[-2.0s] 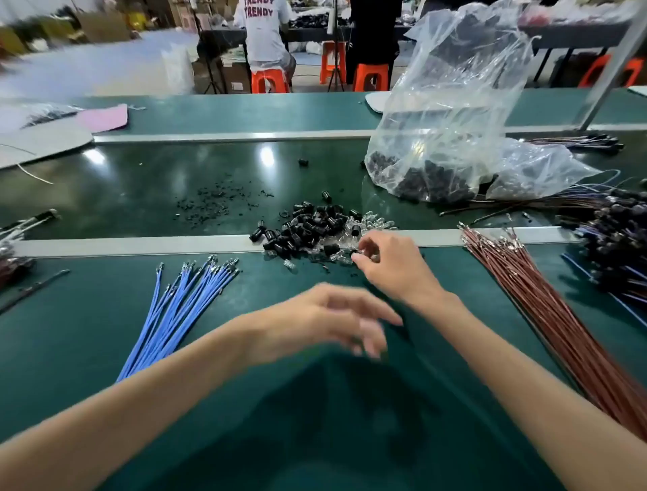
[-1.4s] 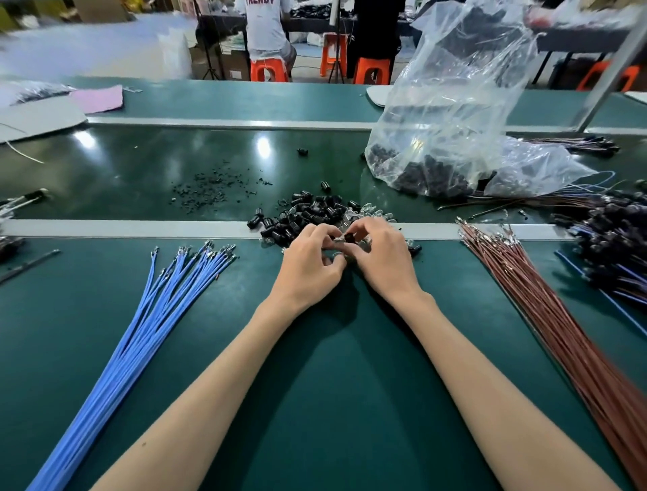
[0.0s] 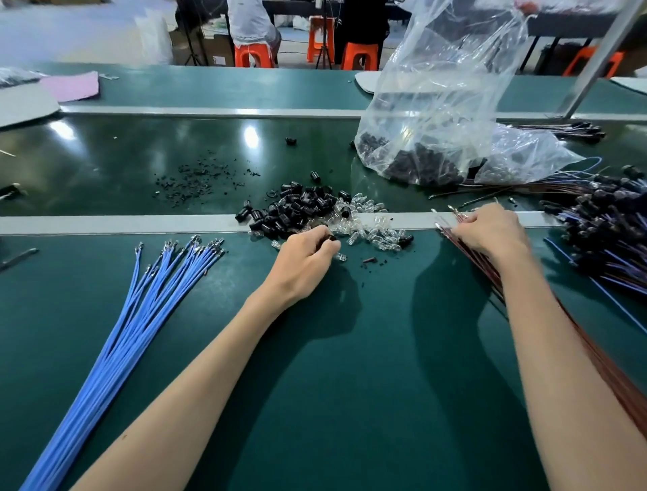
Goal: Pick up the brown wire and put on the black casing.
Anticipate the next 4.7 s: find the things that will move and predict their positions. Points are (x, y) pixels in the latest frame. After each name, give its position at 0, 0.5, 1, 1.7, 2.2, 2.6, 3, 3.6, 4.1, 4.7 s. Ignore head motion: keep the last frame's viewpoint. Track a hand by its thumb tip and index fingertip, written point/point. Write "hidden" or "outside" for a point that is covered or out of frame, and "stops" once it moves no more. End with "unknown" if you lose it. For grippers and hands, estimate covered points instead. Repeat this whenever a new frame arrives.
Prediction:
black plastic casing: (326, 240) (327, 243) (325, 254) (314, 242) (309, 279) (316, 287) (314, 280) stops
brown wire: hidden (476, 186) (353, 245) (348, 225) (398, 231) stops
left hand: (335, 240)/(319, 255) (340, 246)/(328, 266) (348, 266)/(324, 271) (343, 245)/(328, 258) (330, 272)/(308, 291) (334, 286)/(322, 289) (334, 278)/(322, 283) (330, 278)/(326, 291) (329, 278)/(314, 289) (328, 280)/(313, 291)
right hand: (459, 229)/(465, 228) (455, 171)/(453, 188) (389, 193)/(387, 182) (358, 182)/(352, 201) (381, 225)/(366, 252) (367, 237)/(369, 244) (389, 226)/(392, 233) (380, 229)/(382, 233) (347, 253)/(350, 256) (344, 256)/(348, 259)

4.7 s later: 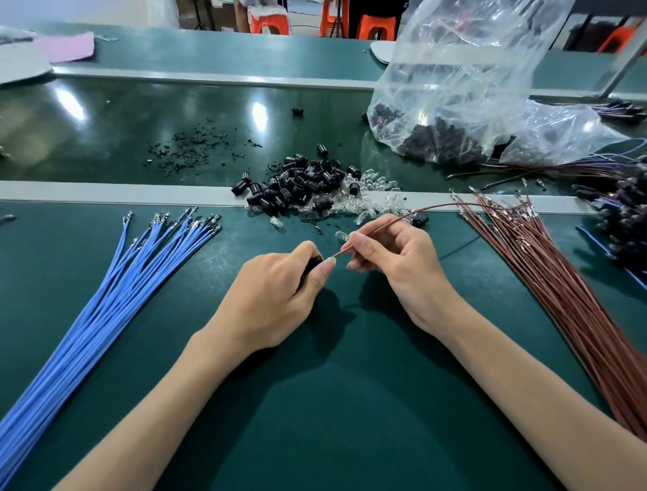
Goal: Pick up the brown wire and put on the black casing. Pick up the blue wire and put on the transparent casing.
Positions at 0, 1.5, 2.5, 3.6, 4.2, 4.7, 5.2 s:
black plastic casing: (313, 264) (315, 264) (327, 264) (303, 277) (306, 278) (309, 280) (311, 282)
brown wire: (417, 211) (420, 220) (415, 221) (310, 307) (287, 341) (273, 358) (259, 376)
blue wire: hidden hidden hidden hidden hidden (134, 327) (156, 296)
left hand: (331, 263)/(313, 275) (334, 263)/(312, 274) (342, 267)/(322, 273) (342, 265)/(333, 295) (343, 264)/(320, 294) unknown
right hand: (350, 237)/(354, 240) (342, 249)/(346, 250) (336, 247)/(338, 234) (376, 211)/(371, 222) (357, 223)/(380, 277) (171, 286)/(169, 272) (283, 209)/(262, 206)

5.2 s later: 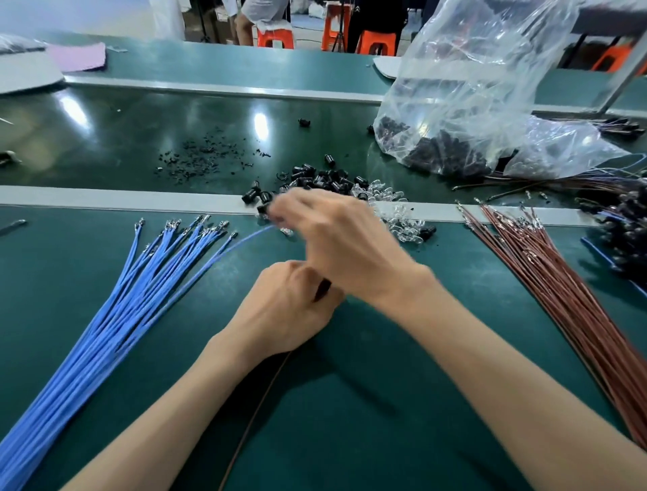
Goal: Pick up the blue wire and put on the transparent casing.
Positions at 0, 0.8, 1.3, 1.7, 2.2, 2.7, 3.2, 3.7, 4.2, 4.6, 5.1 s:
black plastic casing: (322, 290) (319, 300) (305, 282) (295, 267) (295, 266) (312, 256) (304, 273) (307, 277) (307, 279) (305, 274) (340, 304)
brown wire: (271, 385) (246, 381) (258, 365) (245, 366) (239, 369) (234, 371) (238, 372) (247, 373) (246, 375) (242, 373) (298, 388)
blue wire: (172, 302) (354, 265) (365, 226) (422, 204) (445, 203) (436, 201) (435, 204) (442, 221) (439, 210) (417, 213) (373, 239)
left hand: (342, 277)/(327, 290) (364, 299)/(350, 320) (335, 260)/(339, 283) (338, 247)/(337, 267) (329, 246)/(328, 260) (327, 255)/(331, 255) (338, 259)/(342, 277) (350, 263)/(348, 284) (346, 263)/(350, 286) (345, 262)/(354, 282) (360, 287)/(347, 311)
right hand: (297, 218)/(276, 214) (449, 203)/(445, 185) (356, 245)/(350, 238) (399, 203)/(394, 212) (400, 204)/(402, 208) (381, 213)/(381, 219) (371, 216)/(371, 220) (357, 228)/(351, 238) (377, 212)/(373, 227) (389, 202)/(379, 232) (352, 235)/(363, 242)

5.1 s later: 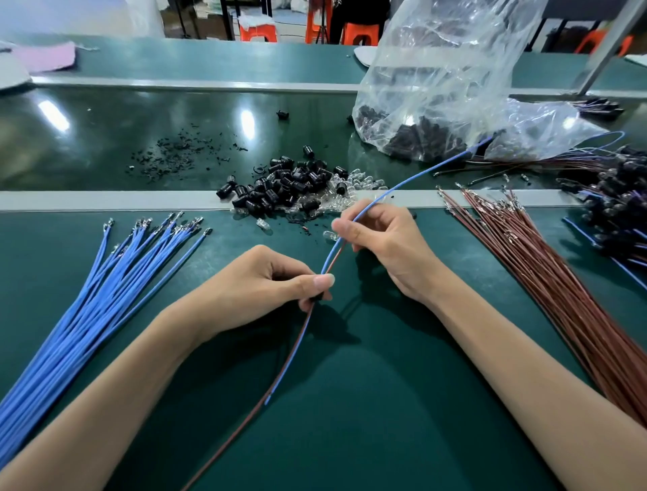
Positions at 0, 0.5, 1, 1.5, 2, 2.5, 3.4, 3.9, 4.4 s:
black plastic casing: (316, 296) (310, 298) (322, 269) (317, 263) (321, 266) (315, 265) hidden hidden hidden
brown wire: (275, 385) (275, 385) (226, 367) (223, 364) (214, 367) (207, 368) (203, 367) (207, 364) (203, 361)
blue wire: (349, 228) (326, 273) (270, 331) (239, 356) (232, 372) (229, 374) (211, 366) stops
transparent casing: (331, 236) (331, 236) (331, 236) (331, 236) (331, 236) (333, 236) (340, 217) (338, 220) (335, 232)
left hand: (335, 277)/(325, 303) (336, 276)/(328, 296) (342, 267)/(317, 280) (340, 258)/(312, 272) (343, 265)/(316, 273) (339, 263)/(317, 272) (318, 234)/(320, 241) (324, 240)/(323, 247) (328, 247)/(329, 254)
right hand: (328, 225)/(340, 231) (357, 189)/(346, 219) (353, 198)/(347, 215) (330, 223)/(329, 231) (338, 210)/(336, 231) (331, 226)/(331, 232) (341, 214)/(340, 209) (335, 219)/(338, 211) (330, 238)/(332, 224)

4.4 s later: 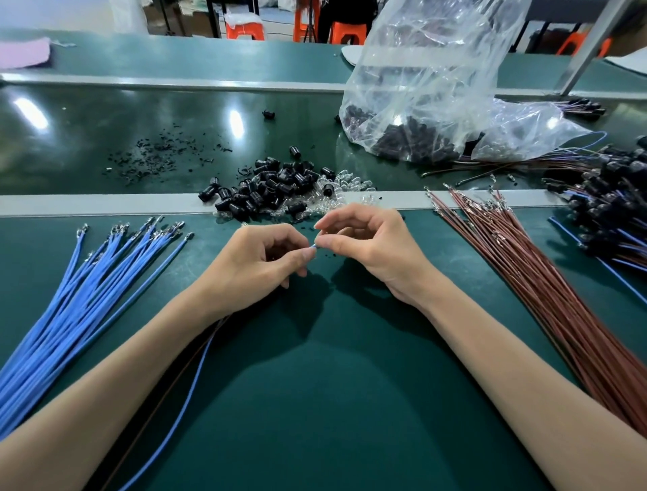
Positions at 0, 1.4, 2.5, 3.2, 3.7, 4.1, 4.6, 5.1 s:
brown wire: (182, 375) (169, 385) (167, 387) (168, 386) (168, 386) (169, 386) (169, 389) (175, 391)
blue wire: (195, 380) (185, 389) (182, 391) (185, 388) (183, 389) (184, 388) (184, 392) (187, 394)
left hand: (314, 251)/(315, 259) (307, 237)/(304, 248) (304, 233)/(304, 254) (304, 232)/(304, 253) (303, 234)/(303, 255) (306, 235)/(304, 255) (303, 232)/(307, 242) (306, 220)/(309, 226)

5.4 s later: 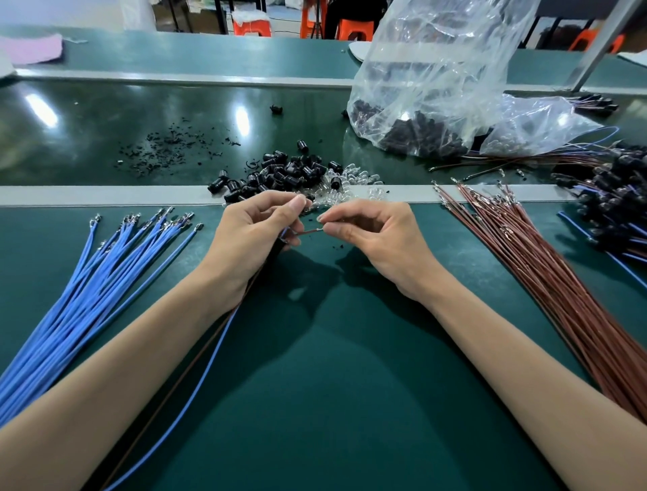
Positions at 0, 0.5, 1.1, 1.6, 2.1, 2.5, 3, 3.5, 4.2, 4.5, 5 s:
black plastic casing: (277, 246) (277, 259) (276, 275) (273, 283) (278, 252) (283, 229) (314, 238) (316, 238) (333, 240) (335, 228) (340, 212)
brown wire: (192, 364) (193, 378) (208, 375) (218, 371) (185, 362) (137, 350) (154, 341) (174, 330) (177, 337) (181, 332) (347, 369)
blue wire: (207, 370) (217, 383) (232, 376) (233, 373) (195, 366) (157, 350) (164, 349) (164, 347) (182, 327) (177, 334) (352, 372)
left hand: (302, 199)/(309, 204) (321, 221)/(327, 231) (322, 228)/(322, 242) (325, 240)/(322, 254) (325, 235)/(325, 238) (294, 240)/(272, 263) (319, 241)/(309, 258) (316, 229)/(307, 263) (317, 234)/(300, 267) (320, 233)/(311, 269) (353, 287)/(341, 311)
right hand: (324, 230)/(322, 220) (325, 233)/(329, 218) (323, 237)/(323, 216) (320, 239)/(318, 221) (331, 222)/(328, 211) (330, 221)/(330, 211) (323, 235)/(325, 225) (324, 241)/(324, 222) (315, 245)/(317, 241) (321, 236)/(323, 226) (325, 218)/(335, 202)

